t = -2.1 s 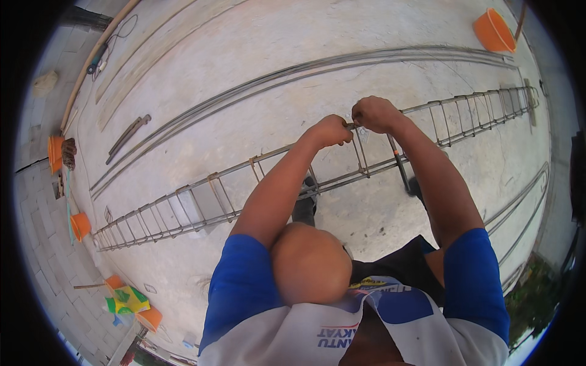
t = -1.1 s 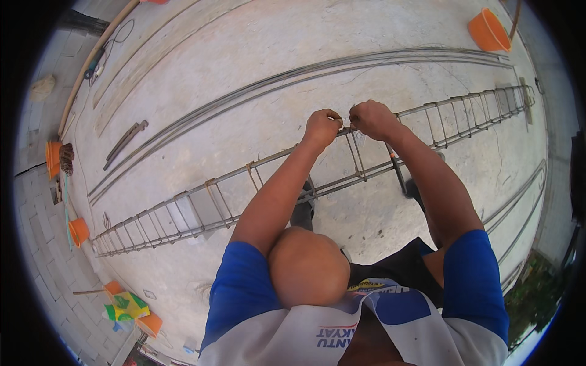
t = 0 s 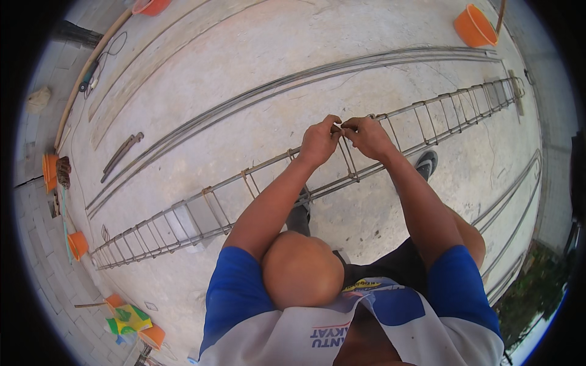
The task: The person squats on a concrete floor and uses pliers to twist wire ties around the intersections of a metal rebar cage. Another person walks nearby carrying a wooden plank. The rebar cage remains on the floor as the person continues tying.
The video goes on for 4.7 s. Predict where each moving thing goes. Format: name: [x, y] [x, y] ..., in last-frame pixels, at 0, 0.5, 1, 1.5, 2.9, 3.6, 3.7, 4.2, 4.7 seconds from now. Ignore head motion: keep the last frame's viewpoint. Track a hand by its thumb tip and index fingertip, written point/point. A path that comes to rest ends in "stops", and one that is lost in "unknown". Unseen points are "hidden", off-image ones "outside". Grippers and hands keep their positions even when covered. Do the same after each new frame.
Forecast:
steel pincer pliers with black and orange handles: [385, 156] [385, 156] [388, 152] [397, 136] [375, 117] [370, 103] stops
left hand: [339, 133]/[338, 123] [340, 125]/[347, 115] [337, 134]/[340, 129] [336, 137]/[339, 127] [386, 129]/[376, 104] [389, 115]/[379, 88] [386, 113]/[383, 90] [390, 119]/[384, 96] [387, 114]/[380, 106]
right hand: [348, 130]/[347, 129] [330, 149]/[334, 137] [386, 172]/[400, 148] [408, 152]/[405, 141] [401, 124]/[394, 118] [387, 96]/[377, 82] [382, 91]/[371, 77] [384, 97]/[373, 81] [383, 101]/[381, 86]

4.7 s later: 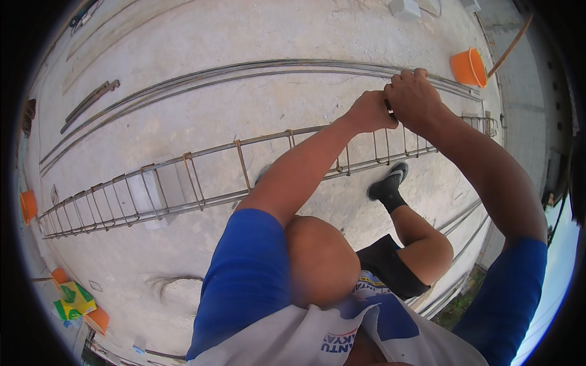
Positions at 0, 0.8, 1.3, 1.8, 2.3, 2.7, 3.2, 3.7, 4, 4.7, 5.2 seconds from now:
steel pincer pliers with black and orange handles: [389, 106] [381, 141] [376, 161] [378, 159] [373, 158] stops
thin tie wire: hidden hidden hidden hidden [450, 124] [438, 118] [413, 88] [371, 185] [418, 214] [396, 226] [308, 158]
left hand: [391, 119]/[386, 111] [400, 122]/[397, 107] [316, 103]/[308, 90] [257, 155]/[253, 127] [244, 159]/[242, 130] [244, 159]/[238, 136] [416, 79]/[378, 82] [371, 177]/[369, 120] [310, 210]/[290, 192] [385, 247]/[381, 219] [248, 254]/[245, 252]
right hand: [399, 107]/[400, 94] [407, 112]/[411, 111] [381, 175]/[367, 171] [375, 171]/[366, 173] [450, 150]/[452, 148] [442, 146]/[444, 141] [463, 203]/[458, 195] [446, 229]/[442, 222] [465, 229]/[462, 220] [430, 240]/[425, 220] [372, 158]/[371, 161]

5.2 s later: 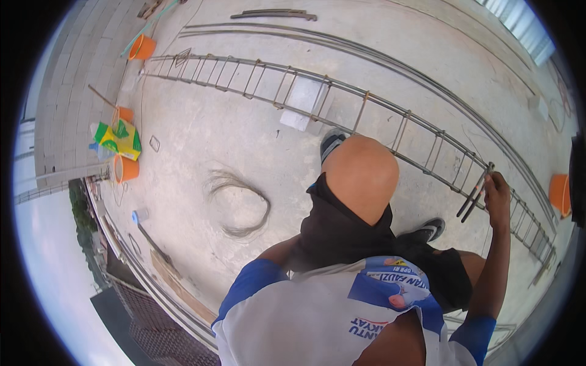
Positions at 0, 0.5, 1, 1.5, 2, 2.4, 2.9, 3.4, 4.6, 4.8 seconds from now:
thin tie wire: [459, 141] [428, 114] [443, 127] [394, 147] [382, 158] [377, 142] [364, 143] [388, 110] [522, 248] [518, 231]
left hand: [331, 210]/[328, 208] [395, 274]/[399, 271] [319, 216]/[318, 215] [336, 119]/[334, 117] [363, 130]/[355, 128] [355, 132]/[347, 132] [346, 137]/[339, 136] [358, 81]/[359, 73] [456, 180]/[444, 174] [468, 153]/[459, 146]
right hand: [488, 176]/[484, 180] [449, 126]/[449, 131] [459, 137]/[459, 140] [438, 172]/[434, 172] [395, 192]/[392, 193] [394, 154]/[398, 153] [382, 154]/[381, 152] [411, 152]/[407, 142] unknown

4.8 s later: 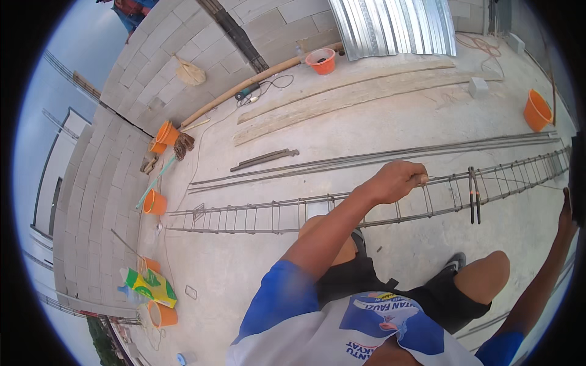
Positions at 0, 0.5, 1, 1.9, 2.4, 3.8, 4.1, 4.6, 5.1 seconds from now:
thin tie wire: [499, 179] [485, 196] [473, 218] [435, 200] [426, 213] stops
left hand: [424, 178]/[420, 180] [411, 179]/[406, 177] [428, 201]/[423, 199] [418, 183]/[412, 182] [424, 205]/[422, 200] [422, 219]/[421, 213] [420, 219]/[419, 212] [423, 211]/[421, 211] [425, 211]/[424, 212]
right hand: [573, 190]/[570, 177] [551, 226]/[549, 223] [531, 205]/[540, 193] [454, 222]/[448, 221] [430, 227]/[429, 220] [427, 217]/[424, 218] [427, 219]/[424, 220] stops

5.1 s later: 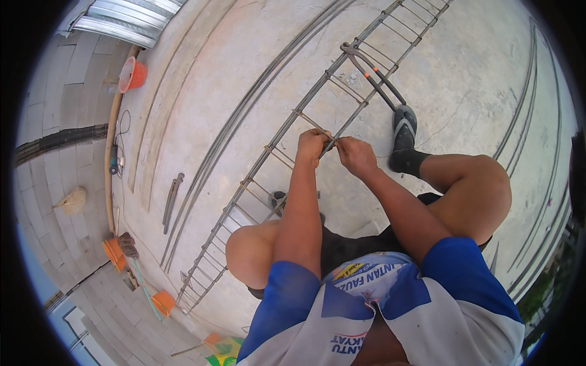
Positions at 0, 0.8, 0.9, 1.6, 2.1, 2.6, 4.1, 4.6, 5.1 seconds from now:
steel pincer pliers with black and orange handles: [373, 73] [373, 73] [373, 73] [373, 73] [373, 73] [378, 59] [365, 143] [364, 147] [362, 153]
thin tie wire: [332, 140] [334, 141] [334, 140] [338, 136] [339, 138] hidden [347, 137] [344, 136] [340, 137]
left hand: [329, 135]/[330, 136] [327, 148]/[331, 141] [328, 146]/[332, 141] [340, 136]/[338, 137] [339, 134]/[335, 135] [338, 129]/[332, 123] [361, 142]/[366, 137] [361, 141]/[366, 137] [352, 149]/[349, 142]
right hand: [337, 145]/[341, 147] [335, 143]/[340, 140] [336, 143]/[340, 140] [341, 139]/[344, 136] [341, 148]/[345, 153] [377, 69]/[380, 54] [396, 147]/[388, 132] [392, 154]/[395, 146] [384, 162]/[392, 158]

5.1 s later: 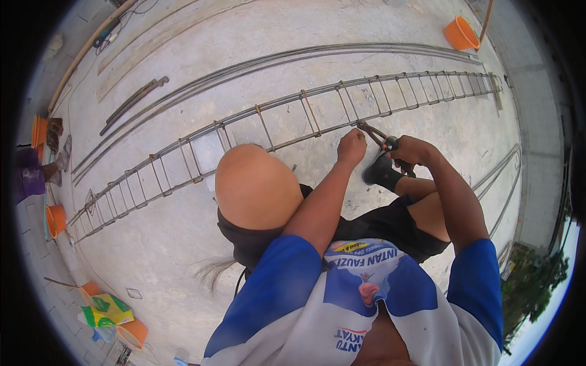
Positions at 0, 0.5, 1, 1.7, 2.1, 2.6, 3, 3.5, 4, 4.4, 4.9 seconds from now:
steel pincer pliers with black and orange handles: [382, 140] [388, 132] [390, 134] [398, 139] [387, 144] [388, 142] [386, 152] [391, 150] [391, 142] [410, 139] [334, 59]
left hand: [362, 140]/[360, 134] [386, 138]/[387, 134] [386, 139]/[390, 134] [387, 145]/[389, 138] [397, 145]/[400, 139] [397, 151]/[396, 150] [389, 158]/[395, 148] [386, 150]/[392, 142] [385, 150]/[391, 144] [385, 141]/[387, 136] [341, 57]/[337, 47]
right hand: [390, 157]/[394, 160] [403, 145]/[411, 137] [405, 150]/[409, 131] [397, 162]/[395, 167] [401, 155]/[410, 152] [400, 161]/[412, 159] [386, 167]/[393, 177] [391, 170]/[394, 174] [399, 159]/[398, 169] [441, 139]/[408, 139] [381, 108]/[363, 103]

